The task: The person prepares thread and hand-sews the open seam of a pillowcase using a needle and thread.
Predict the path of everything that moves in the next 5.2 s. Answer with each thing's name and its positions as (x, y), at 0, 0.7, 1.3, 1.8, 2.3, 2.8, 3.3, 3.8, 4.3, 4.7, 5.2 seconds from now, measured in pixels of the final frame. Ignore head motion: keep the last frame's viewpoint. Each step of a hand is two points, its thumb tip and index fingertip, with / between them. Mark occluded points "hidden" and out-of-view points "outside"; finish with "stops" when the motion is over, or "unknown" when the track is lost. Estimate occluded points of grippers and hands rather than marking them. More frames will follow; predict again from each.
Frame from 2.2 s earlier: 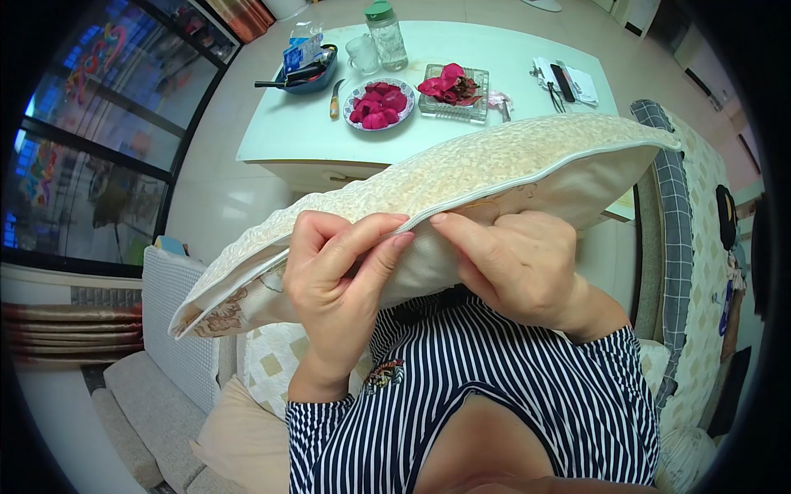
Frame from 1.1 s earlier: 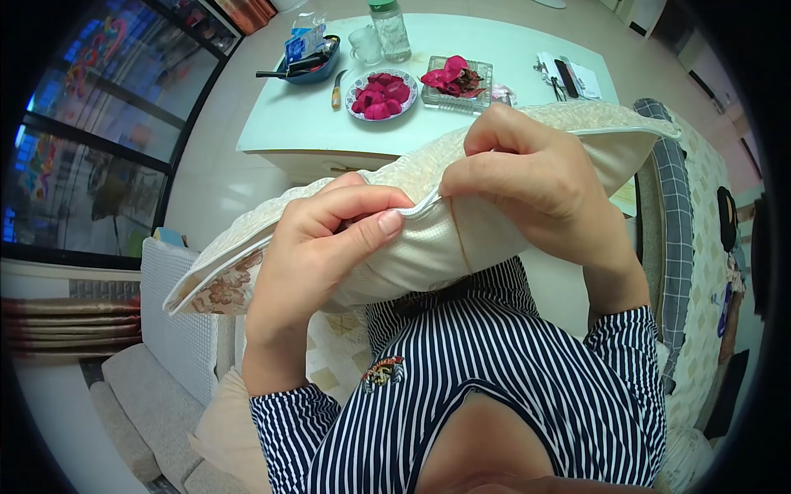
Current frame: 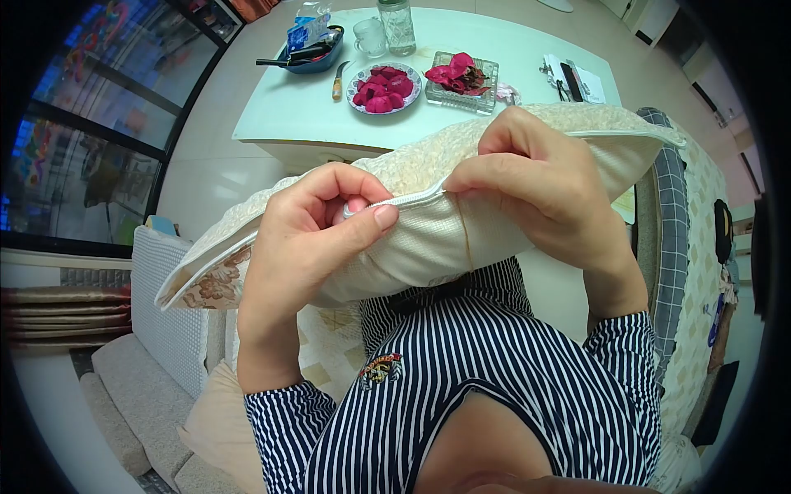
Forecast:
sewing needle: (440, 193) (441, 212) hidden hidden hidden hidden (447, 216) (436, 207) hidden hidden hidden
tan sewing thread: (467, 237) (460, 252) (464, 238) (461, 242) (463, 236) (460, 237) (462, 247) (461, 246) (452, 228) (458, 220) (459, 223)
left hand: (393, 210)/(384, 199) (407, 222)/(390, 208) (391, 215)/(406, 210) (399, 215)/(406, 207) (396, 213)/(400, 204) (379, 213)/(367, 207) (391, 214)/(372, 205) (386, 209)/(371, 197) (372, 207)/(360, 197) (370, 197)/(382, 196) (371, 194)/(382, 194)
right hand: (476, 193)/(458, 177) (469, 218)/(461, 197) (472, 193)/(460, 178) (455, 200)/(462, 183) (478, 191)/(473, 172) (486, 202)/(467, 176) (477, 225)/(463, 206) (465, 216)/(459, 190) (477, 193)/(453, 163) (468, 167)/(452, 148) (453, 169)/(452, 157)

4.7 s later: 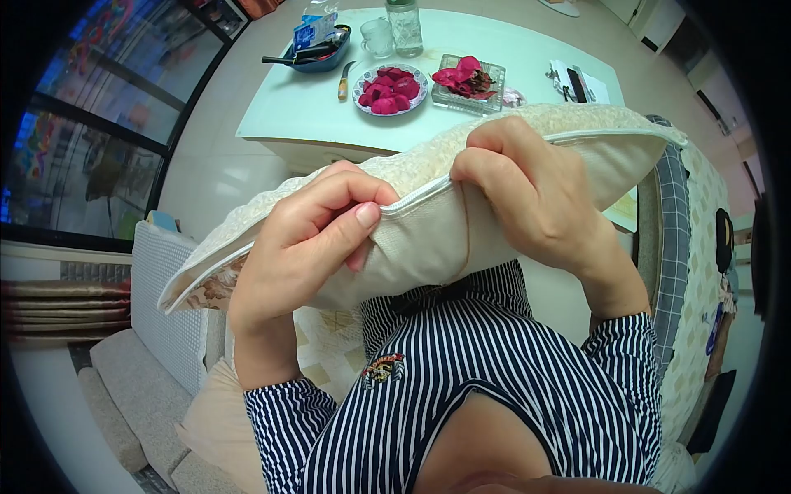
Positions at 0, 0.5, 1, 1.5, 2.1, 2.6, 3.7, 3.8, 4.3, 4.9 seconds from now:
cream pillow in zippered pillowcase: (423, 206) (420, 206) (417, 213) (428, 176) (439, 189) (423, 189) (468, 149) (486, 152) (440, 185) (463, 157)
tan sewing thread: (467, 231) (468, 233) (464, 248) (461, 278) (453, 204) (405, 215) (369, 237) (373, 235) (390, 224) (376, 238)
left hand: (381, 206)/(392, 204) (381, 202)/(392, 202) (387, 198)/(397, 191) (397, 192)/(405, 182) (367, 176)/(375, 164) (372, 168)/(378, 156) (369, 181)/(376, 166) (373, 183)/(380, 168) (362, 168)/(370, 155) (371, 188)/(380, 170)
right hand: (478, 177)/(464, 159) (463, 178)/(464, 167) (443, 200)/(446, 185) (441, 215)/(430, 193) (419, 338)/(424, 332) (436, 229)/(425, 206) (397, 197)/(405, 177) (408, 191)/(413, 175) (405, 386)/(420, 358) (397, 211)/(411, 201)

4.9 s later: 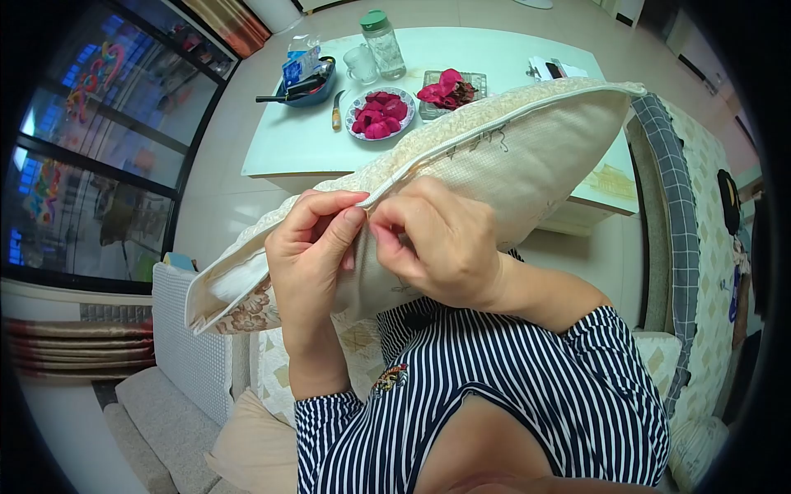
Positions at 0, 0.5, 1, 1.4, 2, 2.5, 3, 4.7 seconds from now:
cream pillow in zippered pillowcase: (433, 170) (417, 199) (397, 229) (392, 222) (391, 223) (381, 222) stops
sewing needle: (368, 219) (359, 299) (392, 158) (402, 144) (402, 142) hidden hidden hidden
tan sewing thread: (363, 253) (360, 248) (350, 273) (355, 254) (353, 238) (352, 228) (357, 229) (335, 260)
left hand: (356, 211)/(361, 194) (351, 205)/(356, 191) (351, 213)/(334, 189) (347, 216)/(344, 198) (343, 252)/(329, 258) (331, 245)/(329, 235) (344, 244)/(339, 242) (319, 253)/(313, 256)
right hand: (380, 227)/(389, 217) (370, 330)/(382, 315) (397, 202)/(397, 189) (401, 192)/(403, 178) (398, 188)/(400, 174) stops

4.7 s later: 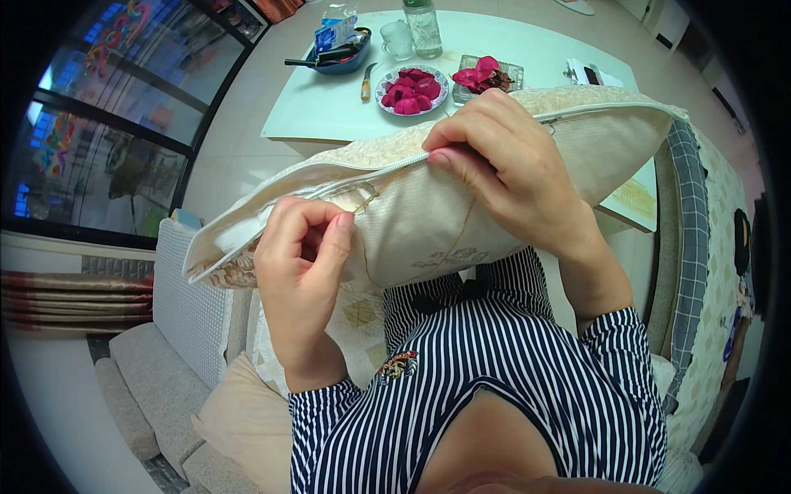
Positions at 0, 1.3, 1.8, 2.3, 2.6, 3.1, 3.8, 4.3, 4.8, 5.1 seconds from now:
cream pillow in zippered pillowcase: (420, 191) (433, 187) (429, 174) (447, 175) (414, 206) (399, 207) (402, 196) (411, 192) (416, 187) (415, 194)
sewing needle: hidden hidden hidden hidden (390, 158) (416, 139) (416, 142) (411, 144) (417, 157) (403, 176)
tan sewing thread: (365, 228) (518, 150) (515, 189) (488, 190) (470, 191) (432, 193) (432, 189) (438, 191) (422, 190) (423, 196)
left hand: (346, 219)/(338, 221) (403, 158)/(390, 154) (392, 143)/(378, 143) (422, 156)/(411, 143) (391, 196)/(380, 172) (330, 205)/(318, 187) (334, 203)/(322, 200) (347, 191)/(349, 170) (380, 182)/(376, 164) (385, 184)/(375, 170)
right hand: (438, 159)/(444, 144) (719, 169)/(716, 111) (719, 257)/(719, 251) (619, 215)/(616, 181) (435, 179)/(415, 155) (446, 170)/(432, 142) (448, 171)/(431, 143) (447, 166)/(423, 140) (463, 175)/(433, 148) (453, 197)/(428, 169)

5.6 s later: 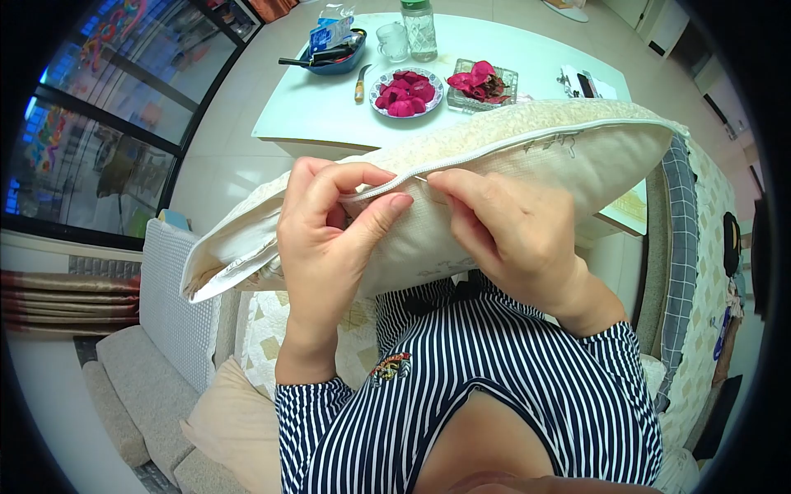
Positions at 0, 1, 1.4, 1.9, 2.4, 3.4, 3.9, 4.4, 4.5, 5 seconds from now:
cream pillow in zippered pillowcase: (426, 198) (425, 195) (420, 198) (419, 199) (409, 200) (411, 210) (406, 207) (401, 199) (401, 199) (398, 205)
sewing needle: (421, 179) (426, 183) (413, 188) (412, 183) (405, 181) (413, 189) (399, 188) (396, 210) stops
left hand: (401, 195)/(386, 180) (394, 191)/(379, 180) (384, 191)/(371, 179) (387, 191)/(372, 184) (388, 197)/(371, 184) (374, 205)/(382, 194) (359, 210)/(363, 191) (369, 213)/(344, 210) (371, 215)/(348, 217) (373, 222)/(346, 226)
right hand: (458, 202)/(441, 176) (455, 206)/(449, 186) (447, 203)/(441, 187) (442, 198)/(436, 181) (433, 196)/(422, 179) (444, 185)/(434, 176) (434, 183)/(419, 172) (438, 228)/(414, 203) (434, 228)/(414, 204) (429, 206)/(417, 189)

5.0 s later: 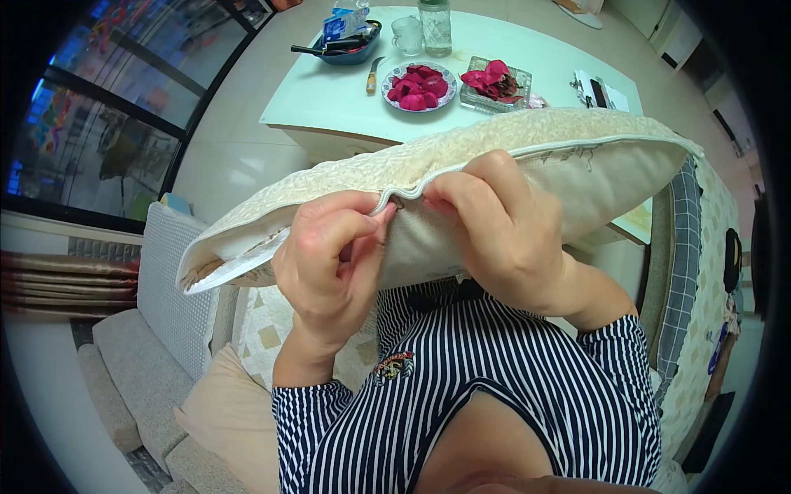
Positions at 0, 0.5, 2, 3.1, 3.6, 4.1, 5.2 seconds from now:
cream pillow in zippered pillowcase: (418, 198) (416, 204) (420, 205) (438, 161) (437, 183) (437, 180) (418, 195)
tan sewing thread: hidden hidden hidden hidden (375, 247) (385, 248) (346, 245)
left hand: (389, 213)/(364, 216) (357, 199)/(357, 187) (358, 189)/(373, 184) (367, 191)/(376, 176) (354, 163)/(359, 151) (366, 191)/(371, 177) (279, 351)/(306, 340)
right hand: (448, 200)/(439, 182) (447, 181)/(438, 168) (466, 185)/(444, 171) (371, 267)/(363, 250) (393, 426)/(388, 411) (434, 319)/(426, 311) (449, 174)/(449, 167)

